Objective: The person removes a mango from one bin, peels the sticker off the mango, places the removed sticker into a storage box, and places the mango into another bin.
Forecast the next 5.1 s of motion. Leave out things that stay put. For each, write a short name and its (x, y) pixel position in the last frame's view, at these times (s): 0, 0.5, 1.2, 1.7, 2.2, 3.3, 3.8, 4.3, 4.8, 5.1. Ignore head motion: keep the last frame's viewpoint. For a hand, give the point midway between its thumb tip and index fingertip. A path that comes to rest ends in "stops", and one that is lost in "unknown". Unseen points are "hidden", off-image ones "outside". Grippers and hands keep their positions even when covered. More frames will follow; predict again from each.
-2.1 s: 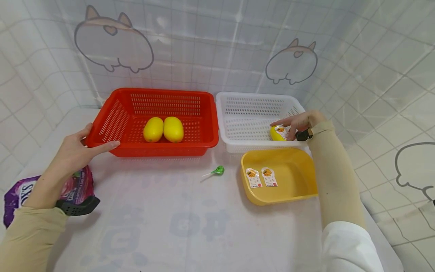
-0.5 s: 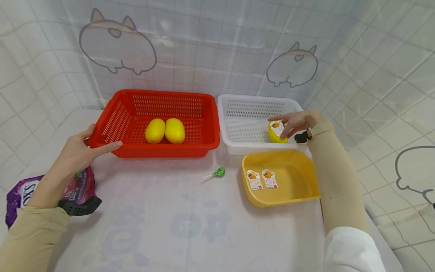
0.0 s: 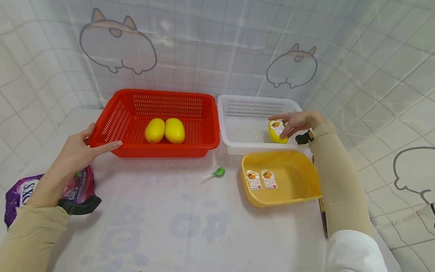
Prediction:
yellow mango: (277, 131) (277, 130) (278, 127) (277, 125) (275, 126) (268, 129) (262, 134) (255, 138) (249, 144) (241, 151)
white fruit label sticker: (278, 127) (277, 124) (278, 121) (278, 120) (277, 121) (270, 125) (264, 129) (258, 135) (252, 140) (243, 148)
right hand: (270, 129) (269, 125) (270, 122) (269, 120) (268, 120) (261, 123) (255, 128) (247, 133) (241, 138) (233, 147)

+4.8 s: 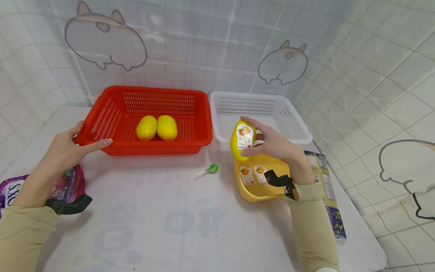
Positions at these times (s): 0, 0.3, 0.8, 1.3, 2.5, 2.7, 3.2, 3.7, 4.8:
yellow mango: (242, 141) (235, 148) (221, 164) (211, 181) (206, 203) (207, 203) (209, 200) (209, 200) (203, 200)
white fruit label sticker: (245, 137) (237, 145) (222, 162) (212, 179) (205, 201) (206, 201) (210, 197) (209, 197) (206, 197)
left hand: (84, 129) (84, 129) (84, 129) (84, 129) (84, 129) (84, 129) (88, 124) (124, 130) (193, 200)
right hand: (234, 135) (226, 144) (211, 160) (200, 177) (195, 202) (195, 200) (199, 197) stops

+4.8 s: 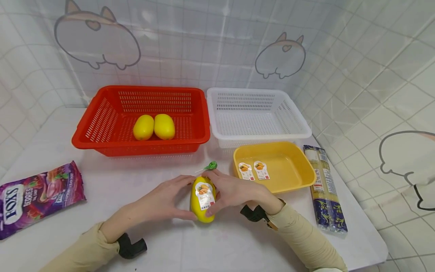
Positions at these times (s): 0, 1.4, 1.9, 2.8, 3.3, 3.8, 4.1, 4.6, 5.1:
right hand: (196, 196) (203, 187) (200, 185) stops

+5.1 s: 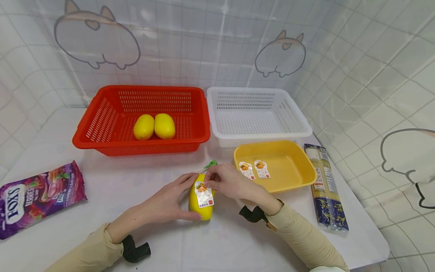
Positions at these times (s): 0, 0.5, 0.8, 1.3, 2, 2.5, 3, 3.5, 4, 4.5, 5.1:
white fruit label sticker: (205, 194) (204, 194) (204, 195) (204, 195) (207, 192) (209, 192) (213, 185) (218, 179) (224, 177) (226, 175) (244, 172)
right hand: (199, 187) (198, 186) (198, 187) (198, 187) (200, 184) (201, 183) (206, 177) (213, 171) (219, 169) (222, 168) (240, 165)

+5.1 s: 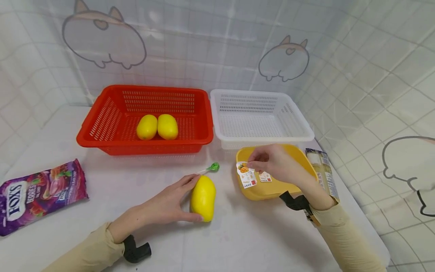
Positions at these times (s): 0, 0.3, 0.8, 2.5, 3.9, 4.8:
white fruit label sticker: (247, 175) (255, 170) (263, 169) (279, 170) stops
right hand: (243, 168) (252, 164) (260, 162) (274, 165) (275, 171) (278, 167)

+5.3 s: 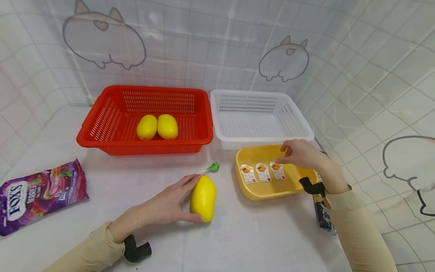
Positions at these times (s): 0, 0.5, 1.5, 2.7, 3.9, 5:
left hand: (197, 198) (197, 198) (197, 198) (192, 197) (100, 125) (82, 126)
right hand: (274, 159) (257, 163) (211, 183) (195, 190) (191, 193) (190, 195)

